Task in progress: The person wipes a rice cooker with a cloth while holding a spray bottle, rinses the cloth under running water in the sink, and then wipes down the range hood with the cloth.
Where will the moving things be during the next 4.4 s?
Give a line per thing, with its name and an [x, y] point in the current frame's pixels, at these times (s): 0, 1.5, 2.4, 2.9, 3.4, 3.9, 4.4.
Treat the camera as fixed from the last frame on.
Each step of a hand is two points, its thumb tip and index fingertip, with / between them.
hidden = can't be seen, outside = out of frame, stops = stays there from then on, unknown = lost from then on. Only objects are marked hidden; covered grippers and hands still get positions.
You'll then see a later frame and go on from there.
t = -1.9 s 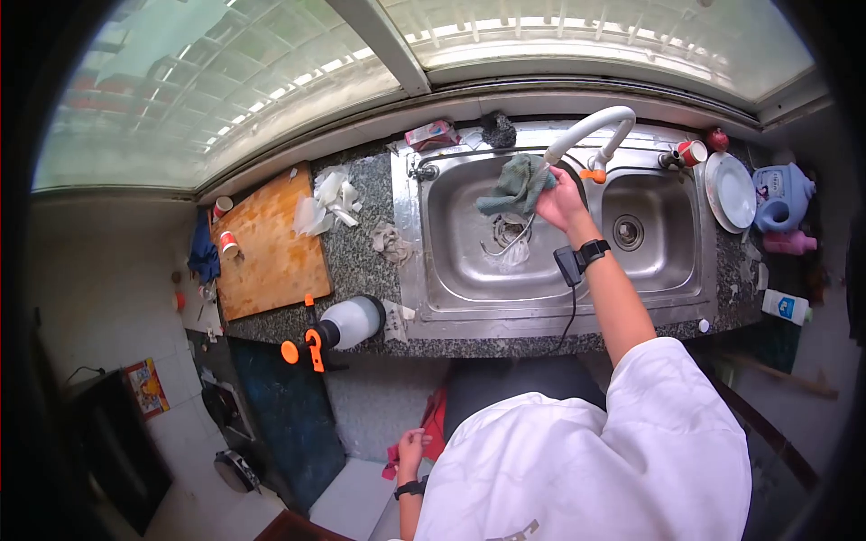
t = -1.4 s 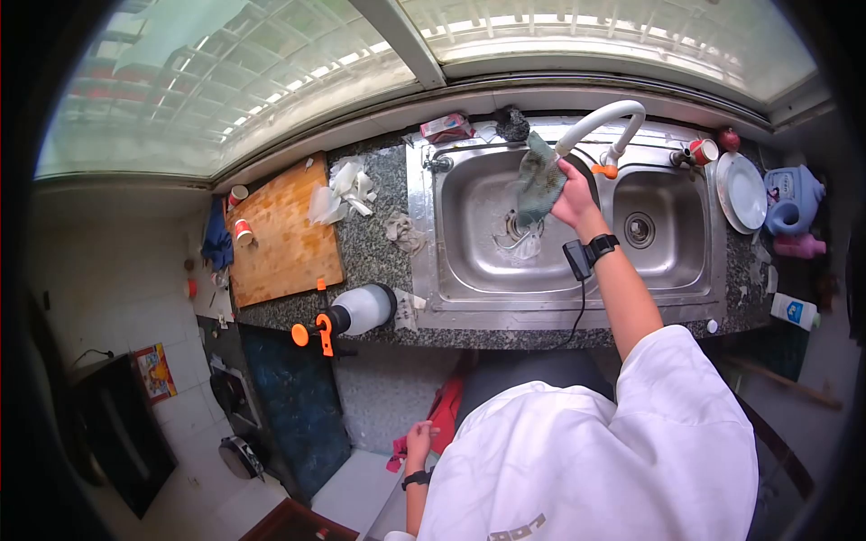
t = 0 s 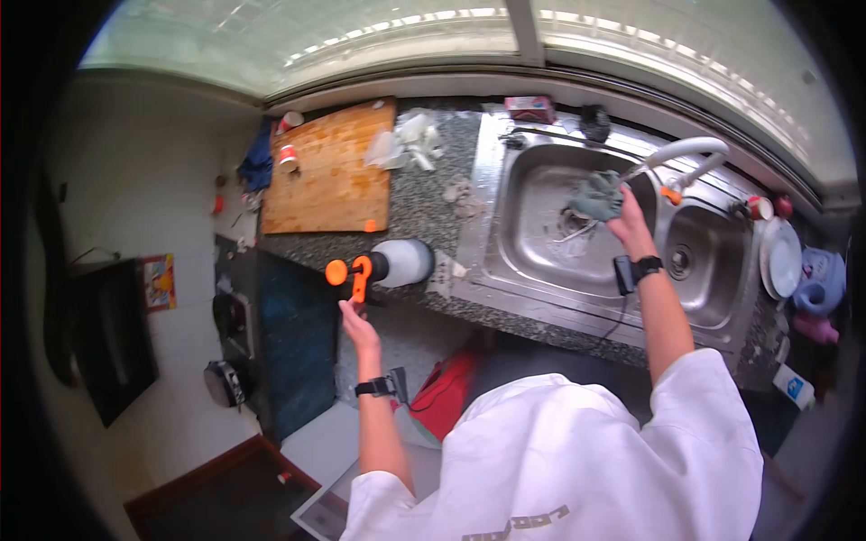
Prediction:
gray-green cloth: [597, 197] [598, 201] [579, 218] [561, 209] [569, 211] [579, 210] [584, 209]
white spray bottle with orange pump: [391, 264] [520, 250] [490, 255] [506, 267] [515, 268] [523, 269] [523, 269]
left hand: [340, 300]/[357, 292] [530, 228]/[529, 243] [476, 235]/[483, 257] [503, 246]/[502, 267] [521, 253]/[521, 270] [530, 256]/[530, 272] [533, 257]/[534, 272]
right hand: [618, 179]/[601, 173] [625, 187]/[603, 175] [603, 191]/[585, 196] [582, 184]/[557, 185] [593, 189]/[566, 185] [594, 199]/[574, 187] [606, 196]/[579, 184]

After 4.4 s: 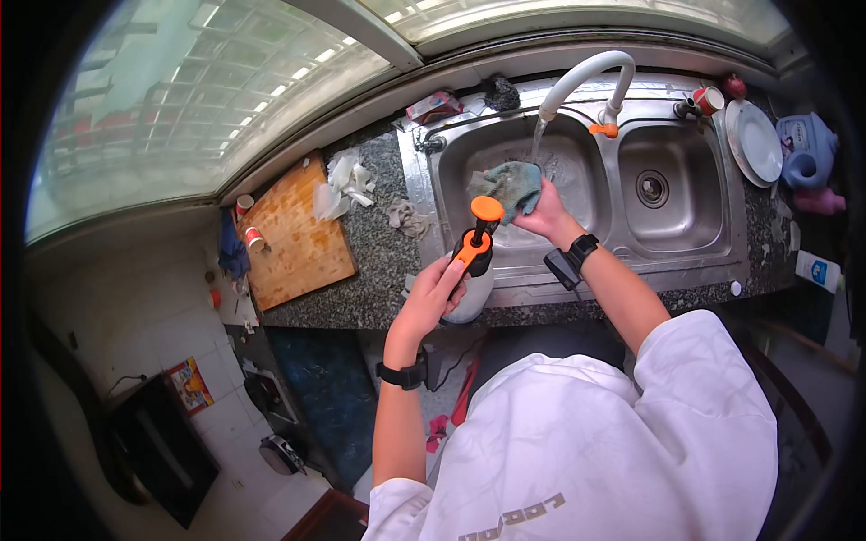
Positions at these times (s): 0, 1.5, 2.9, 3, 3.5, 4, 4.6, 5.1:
gray-green cloth: [510, 187] [510, 188] [530, 146] [523, 152] [522, 165] [527, 164] [519, 159] [592, 148]
white spray bottle with orange pump: [470, 270] [464, 264] [368, 288] [369, 289] [372, 290] [372, 294] [380, 294] [379, 299]
left hand: [458, 263]/[467, 275] [433, 262]/[451, 274] [333, 290]/[357, 291] [333, 290]/[357, 294] [343, 285]/[366, 292] [340, 296]/[363, 300] [344, 300]/[367, 302] [339, 307]/[364, 307]
right hand: [528, 164]/[495, 164] [528, 155]/[505, 161] [552, 122]/[516, 125] [536, 119]/[516, 133] [524, 134]/[511, 143] [524, 129]/[521, 148] [512, 119]/[518, 144] [595, 110]/[596, 102]

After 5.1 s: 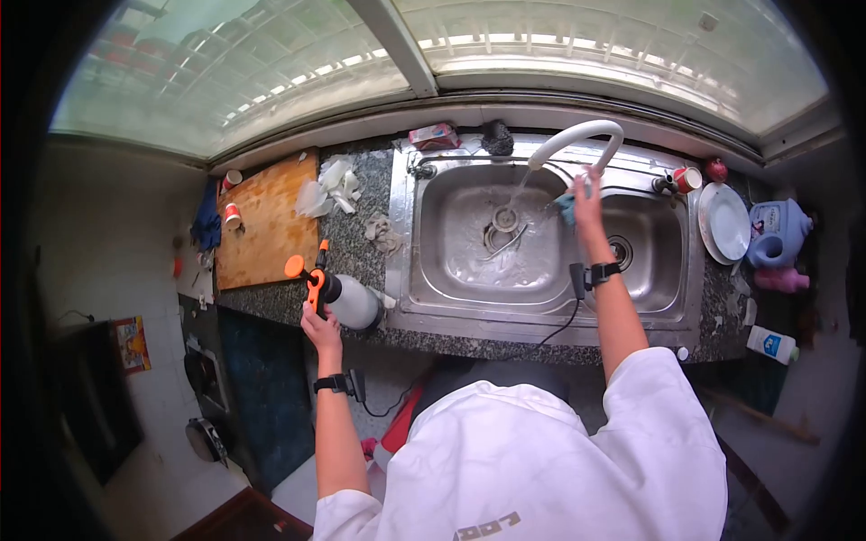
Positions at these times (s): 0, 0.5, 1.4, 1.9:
gray-green cloth: [568, 204] [546, 249] [499, 279] [189, 322]
white spray bottle with orange pump: [344, 298] [343, 309] [273, 350] [251, 380]
left hand: [303, 298]/[325, 305] [306, 310]/[330, 313] [301, 319]/[315, 314] [272, 404]/[278, 402]
right hand: [579, 171]/[582, 164] [551, 207]/[542, 229] [486, 222]/[497, 237] [157, 298]/[164, 301]

